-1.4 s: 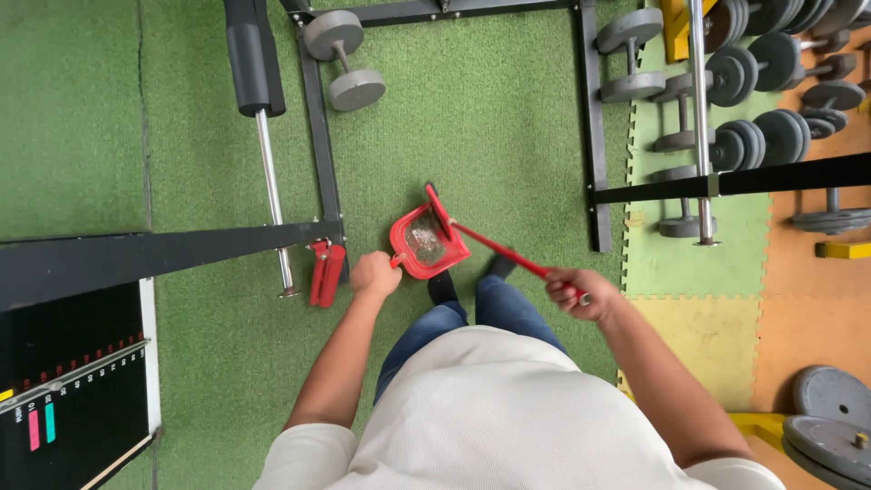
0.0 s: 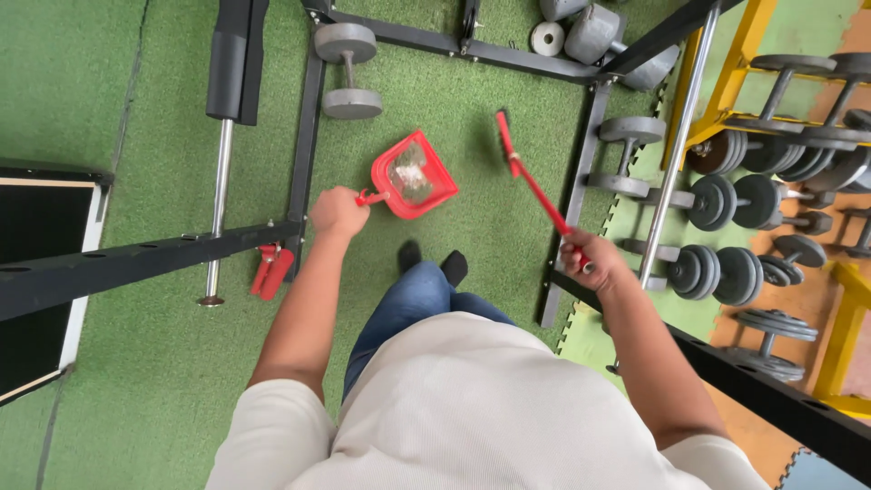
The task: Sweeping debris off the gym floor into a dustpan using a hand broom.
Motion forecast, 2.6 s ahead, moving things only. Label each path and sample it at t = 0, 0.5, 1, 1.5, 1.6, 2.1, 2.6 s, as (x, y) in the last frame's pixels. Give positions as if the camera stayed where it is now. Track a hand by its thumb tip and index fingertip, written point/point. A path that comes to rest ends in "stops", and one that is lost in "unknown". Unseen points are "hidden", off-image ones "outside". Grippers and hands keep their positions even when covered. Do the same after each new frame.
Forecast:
red long-handled dustpan: (412, 177) (414, 135) (411, 122) (403, 122) (400, 121) (382, 138) (366, 174)
red broom: (532, 186) (516, 161) (506, 135) (510, 110) (485, 119) (457, 100) (427, 127)
left hand: (363, 205)/(358, 202) (395, 146)/(385, 143) (394, 139)/(383, 138) (384, 151)/(378, 157) (386, 155)/(378, 161) (371, 185)/(363, 181) (376, 205)/(370, 210)
right hand: (566, 238)/(562, 232) (524, 199)/(527, 198) (562, 179)/(558, 179) (506, 143)/(509, 144) (483, 166)/(487, 168) (503, 125)/(505, 125) (469, 173)/(465, 168)

